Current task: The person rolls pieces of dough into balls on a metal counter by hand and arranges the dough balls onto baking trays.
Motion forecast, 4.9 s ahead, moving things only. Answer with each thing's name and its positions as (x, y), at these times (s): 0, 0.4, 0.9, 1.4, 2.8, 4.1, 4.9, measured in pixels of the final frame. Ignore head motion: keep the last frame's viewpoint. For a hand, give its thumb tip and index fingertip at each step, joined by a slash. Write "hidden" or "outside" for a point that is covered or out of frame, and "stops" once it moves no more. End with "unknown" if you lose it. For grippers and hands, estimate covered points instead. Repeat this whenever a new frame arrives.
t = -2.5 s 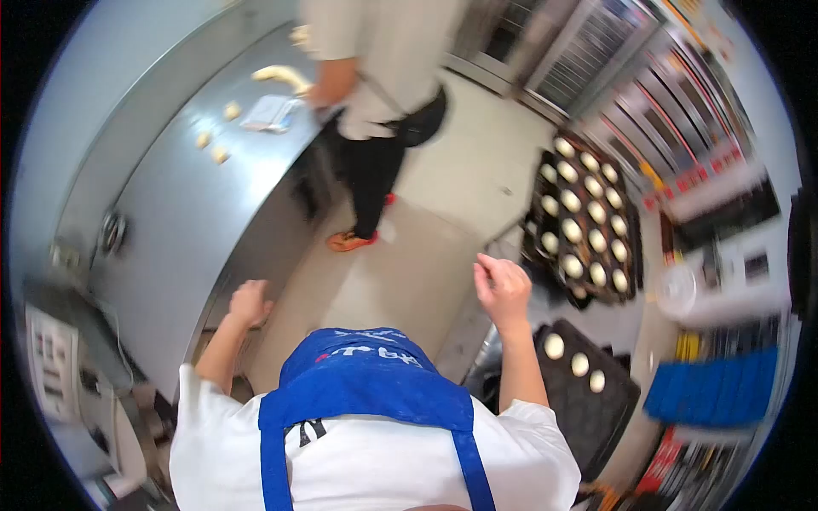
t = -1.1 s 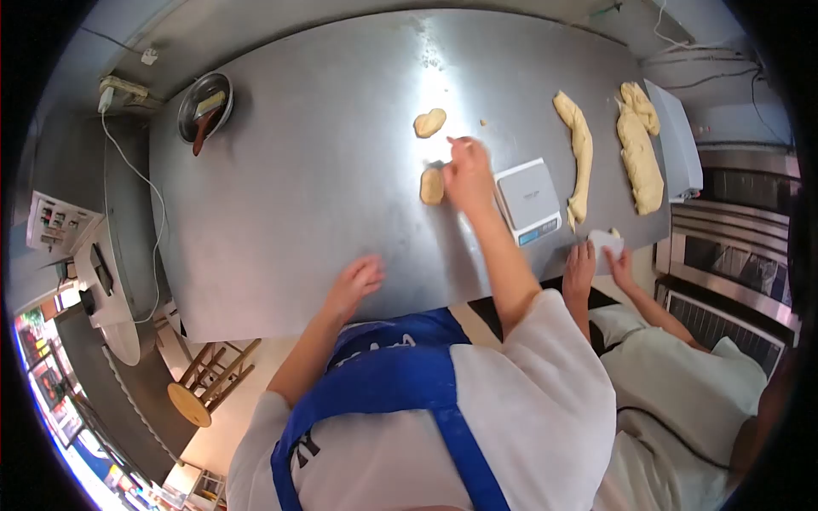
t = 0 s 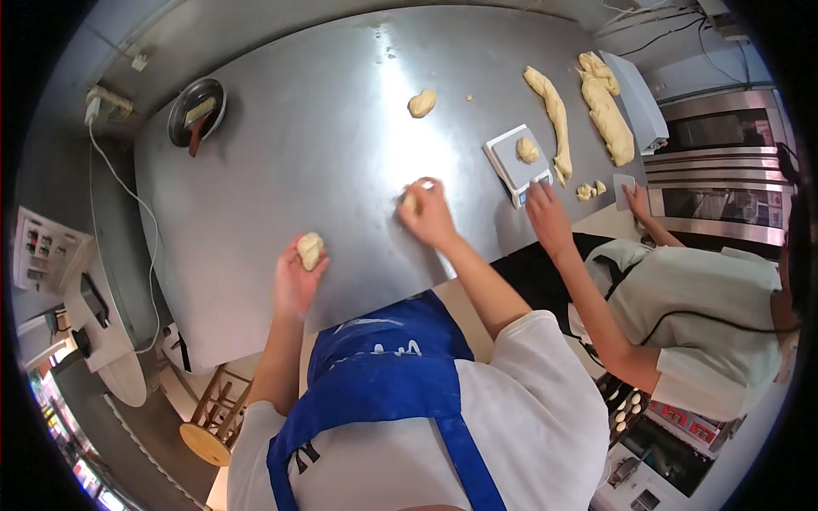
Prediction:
small dough ball: (311, 250) (477, 93) (439, 97) (300, 238) (270, 267) hidden (278, 240)
small dough ball: (410, 202) (398, 215) (404, 216) (407, 216) (407, 216) hidden (384, 188)
left hand: (296, 247)/(303, 229) (471, 102)/(478, 87) (428, 98)/(428, 95) (294, 247)/(289, 233) (308, 277)/(276, 255) (316, 254)/(311, 249) (291, 229)/(288, 232)
right hand: (401, 204)/(406, 185) (397, 231)/(391, 216) (397, 228)/(396, 210) (416, 176)/(418, 157) (203, 149)/(203, 117) (375, 209)/(382, 211) (378, 189)/(388, 180)

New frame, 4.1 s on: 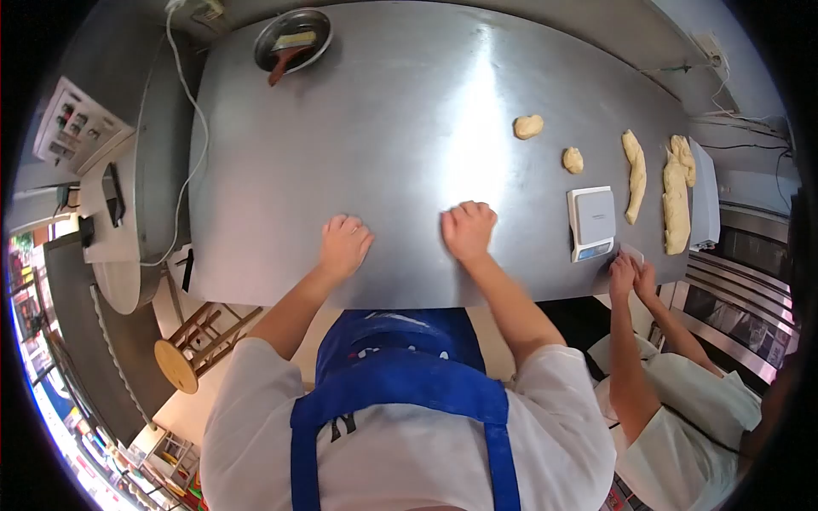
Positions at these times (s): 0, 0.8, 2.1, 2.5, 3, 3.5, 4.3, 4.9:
small dough ball: hidden (346, 215) (346, 190) (357, 184) (337, 192) (349, 185) (342, 211) (314, 208)
small dough ball: hidden (466, 195) (474, 178) (463, 167) (460, 176) (454, 154) (452, 210) (450, 187)
left hand: (371, 231)/(367, 225) (353, 196)/(348, 197) (361, 191)/(352, 187) (379, 183)/(368, 189) (355, 187)/(344, 192) (363, 187)/(351, 170) (362, 211)/(349, 205) (326, 196)/(320, 196)
right hand: (447, 210)/(452, 214) (457, 192)/(471, 187) (463, 174)/(474, 171) (452, 164)/(463, 158) (448, 179)/(457, 175) (440, 158)/(453, 138) (440, 208)/(452, 202) (442, 183)/(449, 182)

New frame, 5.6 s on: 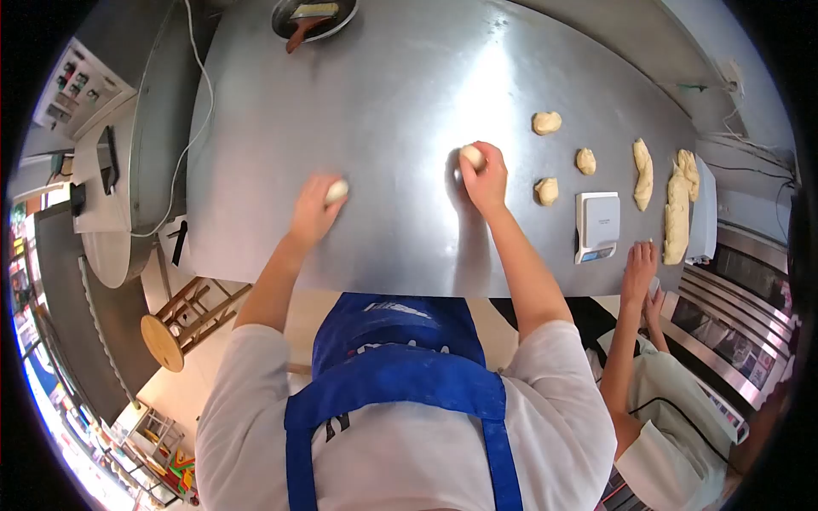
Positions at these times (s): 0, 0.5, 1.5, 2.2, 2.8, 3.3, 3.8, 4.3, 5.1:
small dough ball: (336, 192) (357, 186) (348, 156) (376, 212) (356, 169) (341, 154) (329, 246) (326, 193) (319, 221)
small dough ball: (472, 157) (461, 179) (472, 146) (464, 157) (458, 167) (463, 156) (473, 240) (470, 191) (474, 194)
left hand: (338, 193)/(332, 175) (376, 185)/(366, 173) (367, 156)/(359, 146) (396, 219)/(389, 196) (380, 169)/(367, 162) (362, 154)/(350, 139) (342, 250)/(335, 234) (346, 192)/(329, 184) (331, 226)/(325, 208)
right hand: (462, 156)/(475, 140) (449, 172)/(461, 170) (460, 148)/(471, 126) (427, 200)/(439, 198) (454, 164)/(466, 160) (461, 162)/(467, 147) (469, 244)/(478, 230) (468, 187)/(478, 187) (473, 196)/(482, 182)

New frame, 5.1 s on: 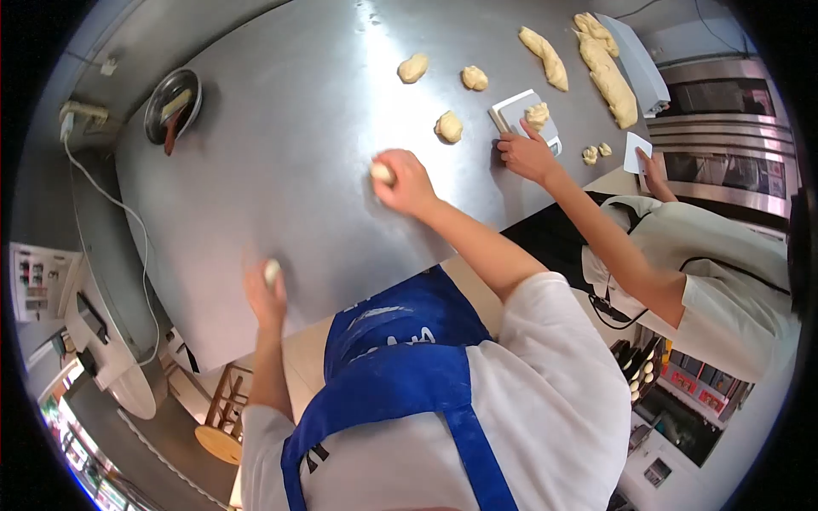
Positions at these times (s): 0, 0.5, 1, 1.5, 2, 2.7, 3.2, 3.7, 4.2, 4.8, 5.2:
small dough ball: (271, 272) (268, 244) (259, 239) (250, 233) (260, 259) (491, 398) (521, 479) (525, 494) (526, 497) (526, 497) hidden
small dough ball: (381, 172) (372, 187) (369, 172) (371, 159) (401, 305) (508, 495) (528, 486) (526, 490) (526, 490) (526, 490) hidden
left hand: (282, 270)/(270, 259) (284, 236)/(270, 238) (274, 228)/(261, 229) (263, 223)/(242, 210) (262, 239)/(265, 238) (508, 401)/(505, 393) (523, 484)/(522, 477) (522, 495)/(530, 499) (533, 479)/(536, 482) (295, 347)/(283, 326) (321, 307)/(311, 289)
right hand: (377, 175)/(377, 158) (364, 190)/(376, 181) (359, 182)/(365, 169) (380, 170)/(358, 141) (399, 310)/(404, 291) (508, 492)/(514, 495) (526, 483)/(530, 488) outside outside (459, 372)/(480, 358) (414, 254)/(420, 224)

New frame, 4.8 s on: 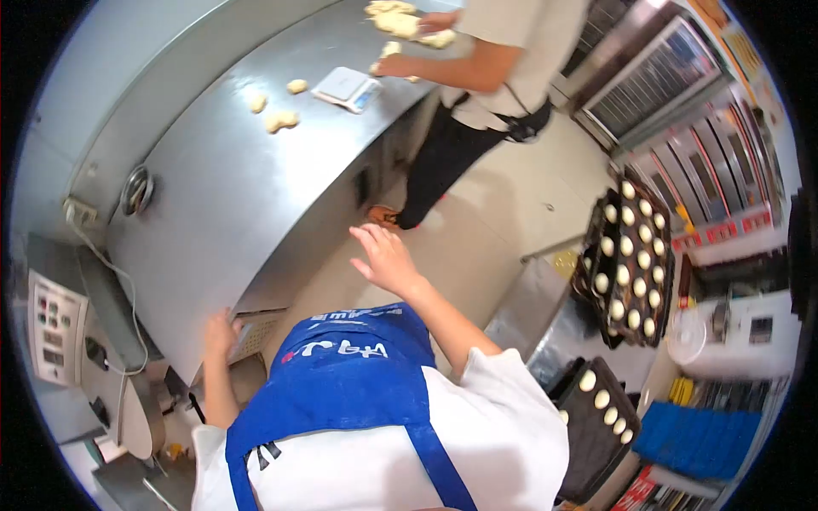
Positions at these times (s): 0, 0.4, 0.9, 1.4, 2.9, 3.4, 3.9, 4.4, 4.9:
small dough ball: (274, 123) (274, 123) (282, 125) (220, 244) hidden hidden hidden hidden (214, 210)
small dough ball: (289, 119) (289, 119) (292, 125) (286, 157) (270, 164) hidden hidden hidden (234, 155)
left hand: (240, 322)/(228, 306) (253, 281)/(246, 273) (283, 130)/(276, 117) (230, 250)/(216, 237) (234, 222)/(231, 224) (241, 210)/(234, 212) (252, 208)/(243, 208) (240, 203)/(233, 203) (219, 216)/(210, 210)
right hand: (353, 256)/(354, 226) (285, 191)/(280, 170) (290, 123)/(291, 112) (290, 163)/(289, 153) (263, 175)/(269, 167) (253, 188)/(256, 179) (248, 194)/(248, 186) (229, 187)/(230, 179) (235, 155)/(230, 148)

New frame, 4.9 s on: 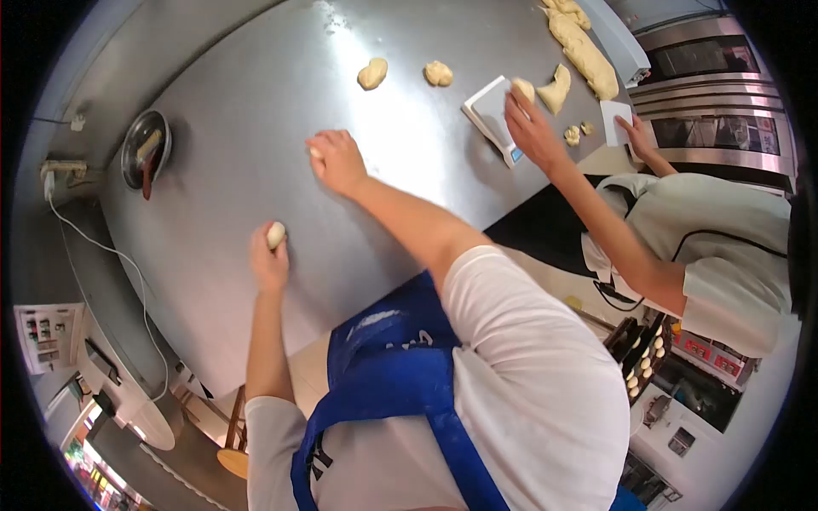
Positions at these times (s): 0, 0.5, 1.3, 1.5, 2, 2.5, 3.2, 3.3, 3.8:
small dough ball: (275, 235) (278, 242) (247, 223) (240, 218) (264, 271) (274, 251) (254, 231) (251, 227) (262, 279)
small dough ball: (316, 153) (312, 157) (308, 162) (306, 163) (344, 186) (346, 194) (317, 183) (311, 181) (354, 178)
left hand: (279, 237)/(265, 225) (298, 232)/(280, 233) (289, 241)/(281, 249) (258, 203)/(244, 205) (273, 268)/(257, 257) (291, 241)/(276, 229) (290, 239)/(278, 241) (266, 214)/(254, 215) (272, 276)/(255, 266)
right hand: (317, 152)/(312, 139) (323, 206)/(333, 196) (313, 209)/(311, 201) (302, 176)/(302, 158) (342, 189)/(340, 171) (339, 206)/(347, 191) (316, 214)/(323, 201) (306, 192)/(311, 176) (348, 181)/(348, 162)

